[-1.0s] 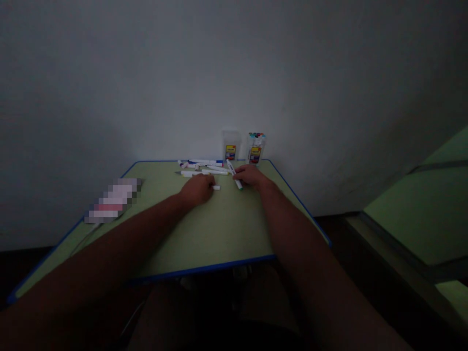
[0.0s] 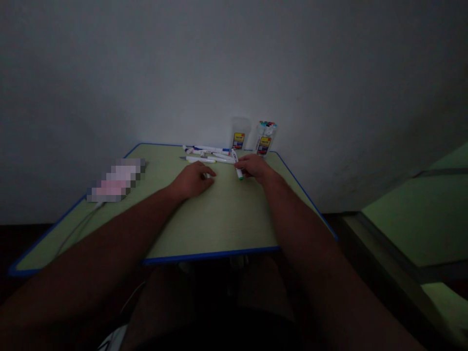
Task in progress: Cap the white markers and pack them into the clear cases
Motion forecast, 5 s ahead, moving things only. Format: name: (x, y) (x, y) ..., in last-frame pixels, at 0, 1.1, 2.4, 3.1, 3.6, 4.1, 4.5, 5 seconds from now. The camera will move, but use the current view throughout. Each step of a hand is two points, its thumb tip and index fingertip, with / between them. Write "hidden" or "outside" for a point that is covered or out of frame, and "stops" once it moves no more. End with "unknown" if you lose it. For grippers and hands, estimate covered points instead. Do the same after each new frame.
white marker with green end: (238, 167) (233, 167) (234, 169) (235, 169) (235, 170) (228, 167) stops
white cap with green tip: (208, 176) (202, 171) (203, 168) (204, 168) (203, 168) (198, 163) (198, 163) (201, 165)
left hand: (213, 180)/(214, 176) (208, 176)/(207, 171) (209, 174)/(205, 167) (206, 169)/(205, 167) (206, 169)/(205, 167) (200, 164)/(200, 162) (199, 164)/(199, 162) (202, 167)/(203, 165)
right hand: (234, 166)/(235, 166) (234, 166)/(229, 157) (232, 166)/(230, 162) stops

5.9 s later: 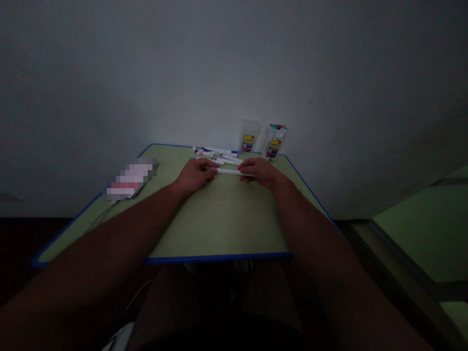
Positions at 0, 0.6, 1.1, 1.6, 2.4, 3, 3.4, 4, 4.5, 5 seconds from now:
white marker with green end: (233, 172) (232, 173) (228, 168) (225, 163) (227, 168) (227, 164) (228, 164) (228, 167) (229, 167) (225, 164)
white cap with green tip: (216, 170) (215, 169) (206, 166) (204, 164) (206, 164) (205, 163) (206, 163) (207, 167) (209, 166) (205, 167)
left hand: (219, 172)/(218, 170) (224, 175)/(224, 169) (216, 168)/(214, 166) (210, 167)/(210, 164) (217, 168)/(215, 163) (213, 164)/(213, 160) (213, 166)/(211, 162) (212, 168)/(212, 166) (218, 171)/(217, 164) (209, 169)/(211, 165)

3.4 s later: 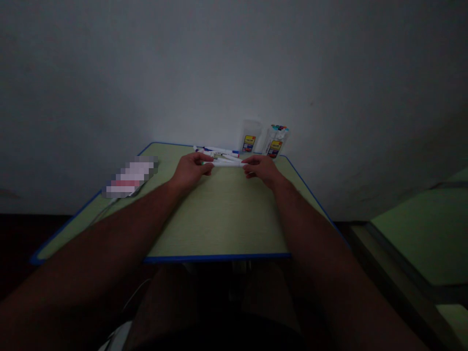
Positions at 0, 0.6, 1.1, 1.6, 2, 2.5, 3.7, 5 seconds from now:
white marker with green end: (228, 164) (228, 167) (229, 167) (226, 164) (223, 164) (227, 164) (226, 166) (282, 137)
white cap with green tip: (207, 163) (208, 166) (210, 165) (205, 166) (203, 166) (207, 167) (206, 169) (264, 142)
left hand: (214, 165)/(212, 161) (213, 168)/(213, 166) (218, 170)/(218, 164) (210, 168)/(211, 164) (207, 170)/(209, 165) (213, 170)/(213, 169) (214, 171)/(212, 171) (222, 181)/(222, 174)
right hand: (241, 167)/(243, 164) (240, 167)/(243, 165) (241, 168)/(244, 167) (239, 166)/(239, 161) (235, 165)/(235, 159) (243, 159)/(240, 160) (241, 162)/(240, 163) (304, 128)/(305, 131)

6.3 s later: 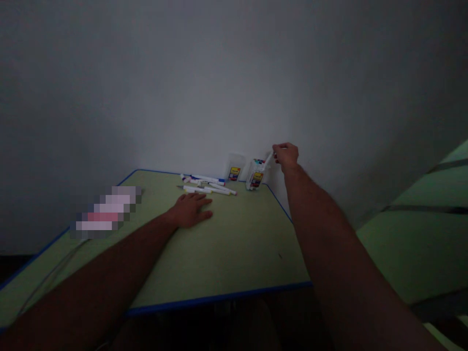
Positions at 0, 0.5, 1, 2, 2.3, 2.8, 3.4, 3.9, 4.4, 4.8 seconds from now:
white marker with green end: (268, 160) (260, 170) hidden hidden hidden hidden hidden hidden hidden hidden
white marker with yellow end: (195, 189) (195, 189) (195, 189) (195, 189) (195, 189) (197, 190) (205, 196) (215, 203) (220, 204) (219, 204)
left hand: (212, 213)/(211, 200) (212, 214)/(212, 200) (212, 213)/(212, 200) (210, 211)/(209, 202) (184, 194)/(183, 191) (178, 194)/(175, 185) (177, 196)/(179, 187) (182, 199)/(186, 186) stops
right hand: (274, 146)/(276, 148) (264, 162)/(266, 162) unknown

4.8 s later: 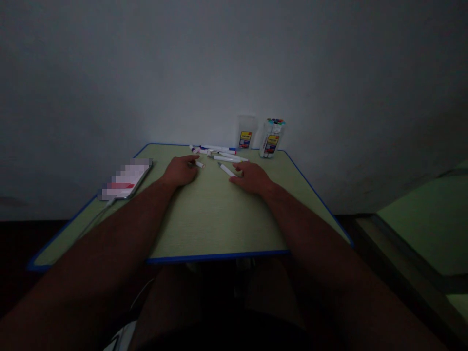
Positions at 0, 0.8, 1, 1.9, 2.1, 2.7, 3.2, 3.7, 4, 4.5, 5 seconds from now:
left hand: (195, 169)/(197, 158) (198, 170)/(198, 163) (197, 170)/(200, 166) (197, 172)/(201, 164) (198, 172)/(201, 166) (198, 172)/(201, 169) (197, 172)/(200, 170) (197, 170)/(200, 168) (197, 169)/(201, 166) (197, 166)/(200, 163) (198, 166)/(201, 161)
right hand: (231, 177)/(233, 167) (235, 177)/(235, 175) (237, 177)/(235, 178) (243, 177)/(237, 171) (243, 178)/(236, 172) (238, 179)/(235, 176) (237, 179)/(235, 177) (239, 175)/(237, 174) (239, 172)/(238, 171) stops

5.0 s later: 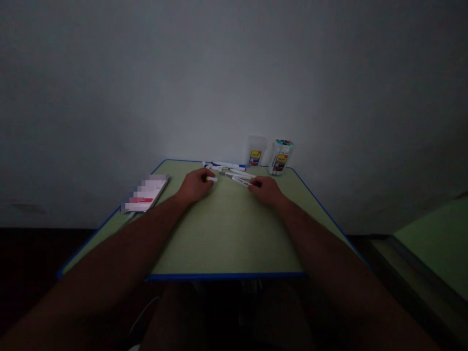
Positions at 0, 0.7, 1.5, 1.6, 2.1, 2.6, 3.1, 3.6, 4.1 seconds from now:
white marker with yellow end: (242, 181) (250, 171) (253, 184) (253, 184) (251, 184) (252, 185) (248, 183) (243, 186) (241, 188)
left hand: (211, 182)/(213, 178) (214, 181)/(214, 178) (216, 182)/(214, 180) (216, 183)/(214, 180) (216, 183)/(215, 181) (217, 183)/(215, 181) (218, 181)/(214, 182) (217, 180)/(214, 182) (221, 182)/(217, 185)

